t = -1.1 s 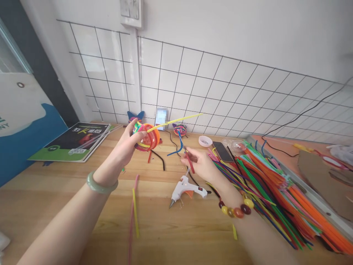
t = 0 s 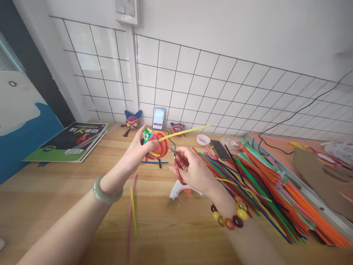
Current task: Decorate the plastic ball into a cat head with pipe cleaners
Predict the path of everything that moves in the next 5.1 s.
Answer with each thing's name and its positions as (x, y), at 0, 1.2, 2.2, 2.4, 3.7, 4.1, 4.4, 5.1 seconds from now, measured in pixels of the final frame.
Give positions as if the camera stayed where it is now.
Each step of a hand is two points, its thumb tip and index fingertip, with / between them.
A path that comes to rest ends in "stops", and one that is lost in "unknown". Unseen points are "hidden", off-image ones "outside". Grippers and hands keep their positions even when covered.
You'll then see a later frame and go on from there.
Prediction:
pipe-cleaner cat head ball with green ears: (156, 144) (162, 152) (160, 151) (158, 149) (168, 166) (168, 167) (170, 163) (192, 139)
red-handled scissors: (178, 160) (177, 165) (175, 157) (184, 149) (156, 142) stops
long yellow pipe cleaner: (184, 132) (200, 136) (184, 158) (181, 161) stops
left hand: (157, 140)/(147, 125) (165, 145)/(153, 132) (163, 144)/(150, 134) (160, 143)/(149, 134) (172, 164)/(170, 140) (172, 161)/(169, 140) (166, 144)/(166, 137) (154, 143)/(151, 151)
right hand: (170, 166)/(174, 155) (176, 163)/(173, 157) (173, 158)/(173, 154) (181, 151)/(183, 144) (172, 166)/(168, 152) (172, 165)/(169, 154) (178, 159)/(173, 153) (203, 140)/(198, 137)

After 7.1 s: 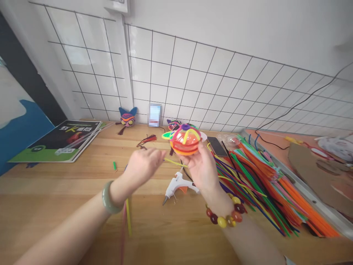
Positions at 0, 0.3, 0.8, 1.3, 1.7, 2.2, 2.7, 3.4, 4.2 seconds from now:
pipe-cleaner cat head ball with green ears: (185, 140) (200, 132) (185, 140) (205, 130) (195, 134) (176, 147) (169, 149) (169, 152) (173, 148)
left hand: (161, 150)/(154, 159) (123, 140)/(123, 145) (174, 155)/(175, 151) (112, 111)/(113, 130) (150, 133)/(151, 137) (168, 148)/(178, 148) (182, 160)/(173, 144) (184, 169)/(167, 144) (179, 161)/(174, 142)
right hand: (199, 140)/(192, 138) (213, 134)/(205, 133) (198, 142)/(192, 137) (219, 132)/(212, 132) (208, 135)/(203, 133) (181, 159)/(189, 141) (177, 163)/(183, 144) (179, 164)/(181, 144) (185, 158)/(183, 138)

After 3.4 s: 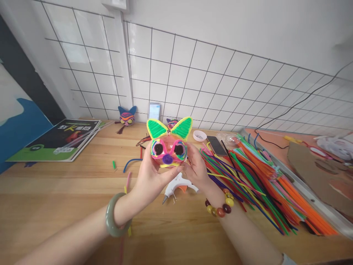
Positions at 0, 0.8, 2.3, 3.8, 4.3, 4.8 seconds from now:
left hand: (184, 168)/(167, 143) (178, 160)/(174, 141) (180, 160)/(174, 143) (179, 158)/(174, 146) (176, 154)/(175, 147) (177, 154)/(172, 146)
right hand: (178, 163)/(181, 143) (184, 157)/(183, 137) (184, 157)/(182, 137) (184, 155)/(183, 140) (177, 155)/(177, 143) (171, 159)/(174, 145)

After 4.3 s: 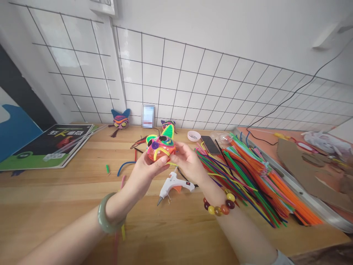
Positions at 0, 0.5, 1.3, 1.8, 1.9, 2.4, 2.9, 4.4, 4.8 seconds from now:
pipe-cleaner cat head ball with green ears: (161, 149) (157, 149) (159, 155) (161, 155) (161, 155) (165, 154) (170, 148) (166, 150) (166, 149)
left hand: (168, 155)/(167, 148) (169, 155)/(165, 148) (170, 165)/(153, 145) (172, 167)/(155, 146) (172, 167)/(156, 146) (174, 167)/(163, 145) (171, 162)/(165, 145) (166, 158)/(167, 149) (168, 158)/(167, 148)
right hand: (169, 156)/(170, 144) (163, 160)/(166, 147) (168, 167)/(165, 146) (164, 170)/(161, 149) (162, 170)/(160, 150) (168, 159)/(162, 153) (180, 145)/(167, 150) (172, 150)/(169, 150) (172, 151)/(167, 147)

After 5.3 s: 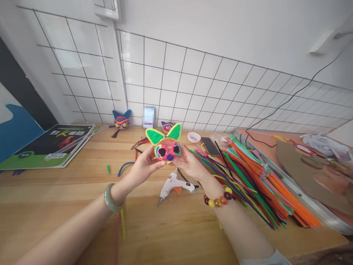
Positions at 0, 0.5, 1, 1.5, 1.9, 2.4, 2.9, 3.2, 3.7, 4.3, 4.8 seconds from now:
pipe-cleaner cat head ball with green ears: (167, 151) (167, 153) (166, 154) (168, 161) (173, 172) (172, 173) (155, 146) (148, 143) (153, 149) (153, 151) (154, 152)
left hand: (167, 162)/(166, 146) (166, 164)/(164, 146) (166, 165)/(164, 146) (163, 163)/(167, 152) (171, 176)/(176, 161) (171, 177)/(174, 165) (149, 143)/(155, 141) (149, 142)/(147, 140) (160, 153)/(154, 142) (160, 158)/(152, 145) (157, 158)/(154, 147)
right hand: (171, 158)/(168, 145) (169, 161)/(167, 146) (166, 163)/(165, 147) (184, 145)/(168, 151) (193, 138)/(178, 141) (195, 136)/(182, 139) (190, 152)/(185, 149) (190, 157)/(188, 160) (189, 161)/(185, 159) (196, 155)/(193, 158) (199, 158)/(193, 156)

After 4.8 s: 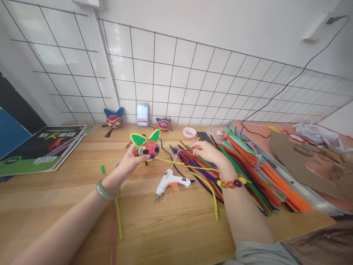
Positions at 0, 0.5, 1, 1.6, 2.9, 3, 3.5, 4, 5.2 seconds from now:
pipe-cleaner cat head ball with green ears: (148, 150) (149, 151) (148, 149) (146, 148) (151, 150) (152, 150) (160, 157) (162, 163) (165, 168)
red pipe cleaner: hidden hidden hidden (195, 150) (182, 123) (180, 136) (174, 151) stops
left hand: (152, 156)/(148, 144) (149, 154)/(148, 145) (148, 152)/(147, 144) (151, 150)/(144, 141) (159, 157)/(150, 142) (159, 157)/(150, 142) (165, 164)/(160, 146) (170, 173)/(165, 150) (158, 153)/(168, 151)
right hand: (195, 152)/(189, 151) (195, 152)/(191, 151) (200, 153)/(194, 151) (196, 153)/(197, 151) (197, 135)/(191, 132) (192, 139)/(187, 137) (184, 147)/(182, 149) (184, 147)/(183, 150) (185, 146)/(186, 150)

